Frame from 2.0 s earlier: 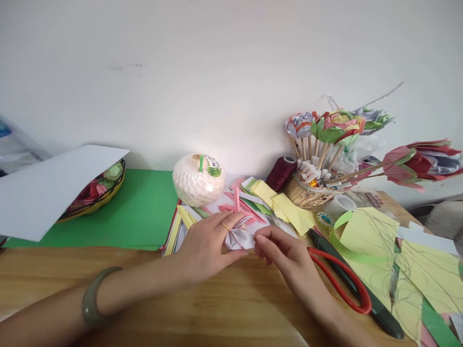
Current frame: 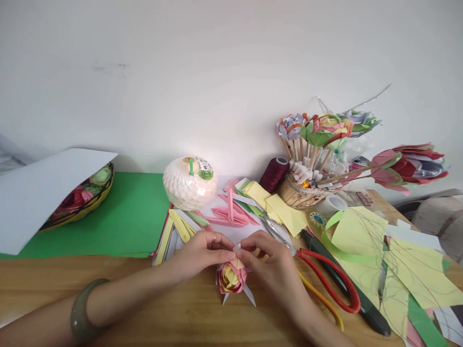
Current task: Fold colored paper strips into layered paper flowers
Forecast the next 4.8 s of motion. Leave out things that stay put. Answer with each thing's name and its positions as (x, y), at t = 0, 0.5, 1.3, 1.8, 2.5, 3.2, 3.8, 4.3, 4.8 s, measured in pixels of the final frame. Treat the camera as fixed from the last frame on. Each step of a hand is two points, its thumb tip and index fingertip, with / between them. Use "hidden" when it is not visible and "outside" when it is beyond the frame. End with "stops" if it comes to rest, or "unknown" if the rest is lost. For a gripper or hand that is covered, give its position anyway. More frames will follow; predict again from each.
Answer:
pink, yellow and white paper flower: (232, 275) (226, 276) (226, 275) (234, 274) (225, 257) (224, 250) (219, 265) (221, 257) (238, 276)
left hand: (236, 256)/(236, 253) (233, 254)/(228, 253) (233, 255)/(227, 252) (239, 298)/(250, 259) (238, 266)/(241, 228) (237, 269)/(234, 222) (243, 303)/(233, 232) (233, 298)/(227, 234) (230, 234)/(244, 255)
right hand: (237, 248)/(239, 252) (235, 260)/(240, 259) (235, 255)/(239, 266) (250, 257)/(240, 264) (233, 249)/(241, 267) (255, 249)/(249, 232) (231, 315)/(219, 265) (257, 242)/(247, 227) (243, 242)/(241, 246)

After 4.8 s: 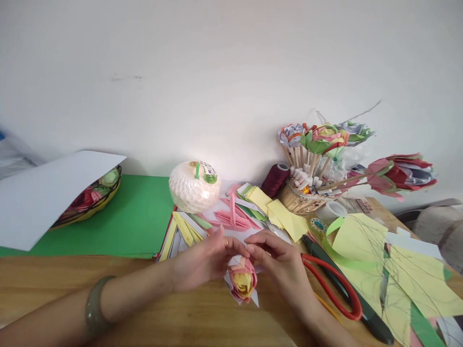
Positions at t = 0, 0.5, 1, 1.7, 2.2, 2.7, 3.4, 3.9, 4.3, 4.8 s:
pink, yellow and white paper flower: (242, 278) (238, 286) (240, 283) (235, 286) (232, 283) (232, 278) (234, 278) (231, 278) (234, 267) (240, 268)
left hand: (234, 236)/(247, 257) (244, 266)/(247, 264) (242, 261)/(239, 262) (240, 263)/(234, 262) (236, 265)/(234, 257) (234, 256)/(231, 256) (233, 255)/(233, 255) (231, 258)/(232, 258) (232, 247)/(232, 247) (242, 284)/(253, 242)
right hand: (246, 244)/(243, 249) (238, 255)/(234, 259) (237, 251)/(241, 256) (238, 263)/(247, 264) (236, 262)/(246, 265) (236, 255)/(241, 263) (240, 254)/(239, 265) (239, 260)/(234, 267) (240, 251)/(237, 258) (253, 258)/(239, 255)

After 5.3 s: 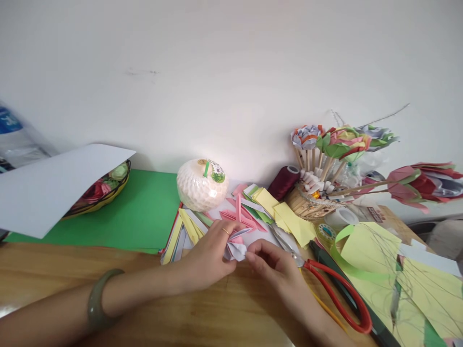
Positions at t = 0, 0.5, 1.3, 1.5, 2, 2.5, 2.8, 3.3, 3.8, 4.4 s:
pink, yellow and white paper flower: (236, 249) (236, 252) (250, 276) (248, 272) (238, 277) (236, 278) (234, 276) (232, 279) stops
left hand: (230, 259)/(245, 230) (238, 267)/(242, 241) (242, 280)/(257, 256) (246, 241)/(252, 252) (244, 254)/(243, 258) (243, 259)/(239, 253) (243, 258)/(239, 254) (238, 258)/(236, 256) (237, 258)/(235, 257) (233, 261)/(234, 262)
right hand: (247, 250)/(248, 264) (244, 251)/(250, 266) (256, 244)/(256, 247) (252, 244)/(249, 247) (246, 248)/(248, 254) (240, 258)/(246, 260) (241, 256)/(247, 262) (242, 259)/(248, 265) (239, 259)/(239, 263) (239, 261)/(237, 265)

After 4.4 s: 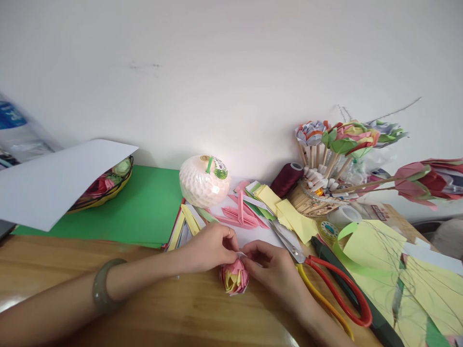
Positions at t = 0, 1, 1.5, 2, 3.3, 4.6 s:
pink, yellow and white paper flower: (234, 275) (240, 240) (238, 241) (243, 241) (244, 273) (246, 272)
left hand: (235, 257)/(236, 257) (249, 254)/(250, 227) (253, 259)/(247, 227) (250, 243)/(252, 229) (249, 251)/(244, 248) (249, 252)/(249, 250)
right hand: (241, 256)/(239, 261) (251, 243)/(251, 263) (245, 244)/(248, 264) (267, 235)/(261, 230) (249, 246)/(252, 248) (249, 246)/(252, 250)

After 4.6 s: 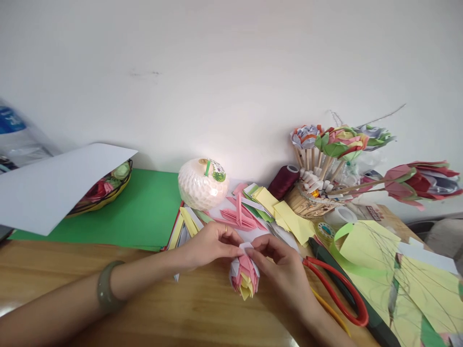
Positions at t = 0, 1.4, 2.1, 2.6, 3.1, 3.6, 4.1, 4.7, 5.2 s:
pink, yellow and white paper flower: (244, 274) (235, 273) (240, 274) (236, 274) (244, 262) (237, 241) (235, 243) (235, 243) (241, 279)
left hand: (247, 253)/(247, 252) (237, 254)/(231, 252) (241, 254)/(240, 253) (232, 255)/(229, 256) (249, 283)/(254, 249) (236, 252)/(243, 231) (243, 257)/(242, 235) (234, 217)/(259, 240) (240, 305)/(252, 267)
right hand: (247, 247)/(250, 251) (244, 253)/(244, 268) (247, 253)/(246, 265) (245, 254)/(245, 269) (262, 255)/(250, 251) (248, 246)/(251, 260) (243, 247)/(247, 264) (235, 279)/(250, 224) (239, 292)/(237, 262)

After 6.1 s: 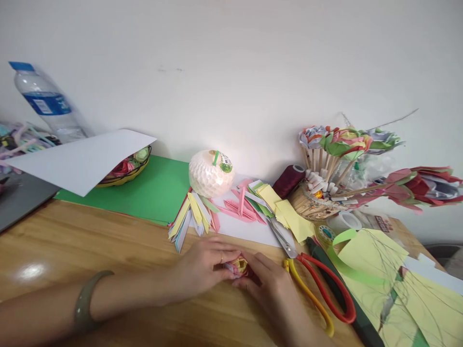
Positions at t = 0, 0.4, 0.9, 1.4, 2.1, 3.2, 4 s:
pink, yellow and white paper flower: (237, 266) (243, 252) (254, 202) (251, 201) (250, 196) stops
left hand: (239, 276)/(249, 259) (236, 212)/(244, 233) (261, 214)/(265, 191) (269, 221)/(274, 187) (256, 195)/(261, 185) (259, 202)/(264, 198) (255, 199)/(261, 193)
right hand: (236, 279)/(231, 262) (248, 268)/(239, 241) (272, 208)/(266, 192) (254, 205)/(248, 192) (260, 201)/(259, 206) (260, 213)/(256, 217) (260, 203)/(252, 210)

